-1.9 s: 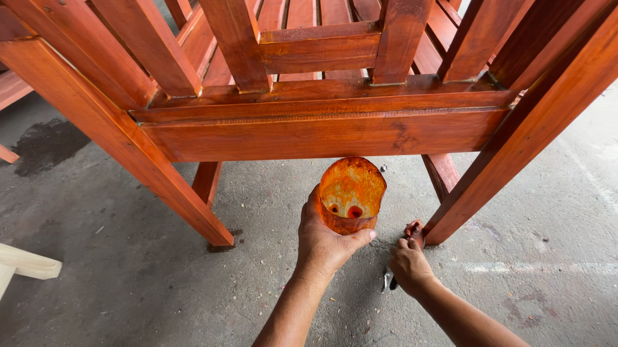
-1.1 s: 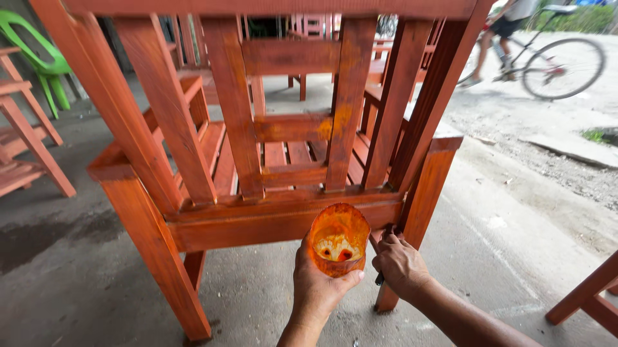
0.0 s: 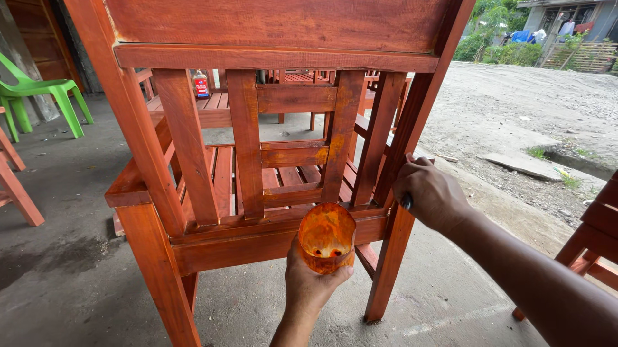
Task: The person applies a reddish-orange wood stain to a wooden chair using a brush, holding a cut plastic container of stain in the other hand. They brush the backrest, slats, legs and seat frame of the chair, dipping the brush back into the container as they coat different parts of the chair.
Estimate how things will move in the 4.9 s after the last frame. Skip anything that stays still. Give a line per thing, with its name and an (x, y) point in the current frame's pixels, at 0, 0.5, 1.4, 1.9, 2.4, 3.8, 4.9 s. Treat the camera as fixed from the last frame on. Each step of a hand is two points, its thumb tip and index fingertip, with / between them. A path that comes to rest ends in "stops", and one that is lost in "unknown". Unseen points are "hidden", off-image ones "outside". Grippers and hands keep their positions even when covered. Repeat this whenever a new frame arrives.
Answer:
cut plastic stain container: (326, 238) (325, 246) (313, 261) (317, 258) (315, 259) (174, 260) (225, 248)
paintbrush with black and yellow handle: (408, 179) (388, 246) (375, 272) (379, 260) (381, 256) (257, 284) (336, 258)
left hand: (350, 267)/(309, 230) (348, 275)/(311, 240) (335, 288)/(295, 255) (339, 287)/(298, 253) (338, 287)/(299, 253) (204, 284)/(152, 260) (252, 272)/(205, 249)
right hand: (398, 189)/(405, 205) (382, 264)/(378, 263) (369, 289)/(367, 288) (371, 278)/(371, 277) (377, 276)/(372, 276) (248, 305)/(249, 306) (338, 284)/(348, 282)

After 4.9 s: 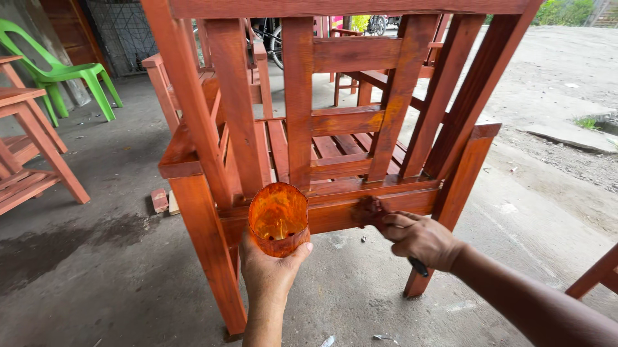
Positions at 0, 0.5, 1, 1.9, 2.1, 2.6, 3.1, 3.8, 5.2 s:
cut plastic stain container: (279, 220) (288, 218) (230, 219) (212, 217) (233, 215) (231, 216) (165, 229) (128, 245) (228, 219)
paintbrush with black and yellow handle: (391, 231) (452, 222) (349, 228) (319, 252) (374, 243) (441, 234) (338, 246) (256, 255) (387, 232)
left hand: (308, 244)/(258, 221) (319, 241)/(267, 216) (264, 239)/(210, 218) (249, 235)/(196, 216) (267, 233)/(213, 217) (265, 235)/(217, 218) (206, 244)/(143, 226) (169, 261)/(107, 248) (260, 239)/(208, 220)
right hand: (395, 258)/(406, 256) (448, 232)/(453, 239) (342, 246)/(344, 249) (327, 278)/(337, 278) (367, 267)/(390, 267) (425, 236)/(434, 245) (334, 257)/(334, 264) (245, 263)/(251, 260) (380, 237)/(382, 233)

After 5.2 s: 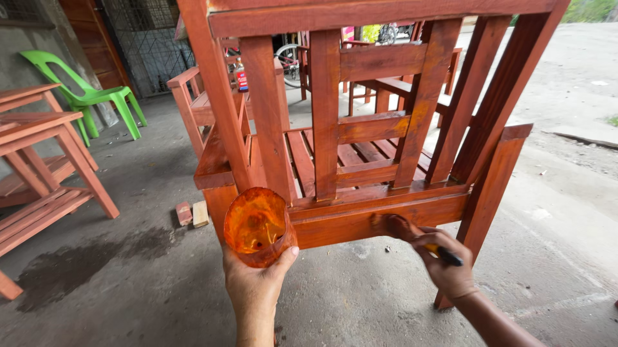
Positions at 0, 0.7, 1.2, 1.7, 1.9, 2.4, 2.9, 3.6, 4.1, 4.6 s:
cut plastic stain container: (260, 227) (235, 237) (209, 239) (254, 231) (259, 230) (269, 227) (337, 217) (366, 175) (364, 172) (329, 170)
paintbrush with black and yellow handle: (418, 238) (379, 228) (274, 238) (446, 208) (493, 198) (423, 202) (453, 144) (522, 53) (485, 48) (582, 52)
left hand: (292, 247)/(241, 229) (269, 256)/(220, 238) (247, 254)/(194, 235) (286, 249)/(238, 232) (292, 247)/(250, 227) (301, 243)/(257, 226) (370, 239)/(342, 196) (400, 167)/(368, 130) (406, 157)/(369, 123) (368, 151)/(331, 118)
right hand: (411, 244)/(413, 240) (361, 233)/(366, 232) (272, 250)/(275, 246) (438, 207)/(443, 206) (485, 197)/(487, 198) (424, 221)/(424, 218) (464, 161)/(455, 154) (502, 75)/(505, 68) (466, 65)/(478, 56) (565, 50)/(573, 57)

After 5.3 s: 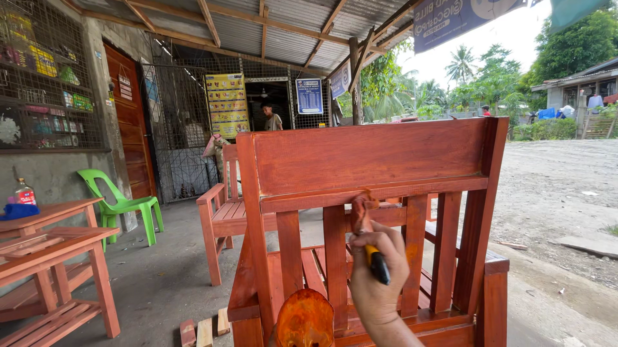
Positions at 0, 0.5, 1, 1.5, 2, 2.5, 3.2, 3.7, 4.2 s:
cut plastic stain container: (305, 322) (323, 316) (380, 333) outside outside (401, 295) (416, 274) (392, 268) (375, 256)
paintbrush with black and yellow handle: (368, 238) (407, 230) (467, 260) outside outside (468, 288) (473, 225) (443, 225) (497, 214)
left hand: (331, 306)/(300, 271) (352, 304)/(320, 267) outside/(360, 318) outside/(380, 333) outside/(372, 333) (430, 326)/(388, 288) (449, 307)/(406, 267) (424, 297)/(377, 267) (406, 283)/(356, 253)
right hand: (353, 239)/(357, 241) (402, 230)/(406, 230) (463, 272)/(469, 267) outside outside (463, 304)/(468, 299) (463, 233)/(466, 232) (430, 230)/(434, 232) (486, 216)/(489, 219)

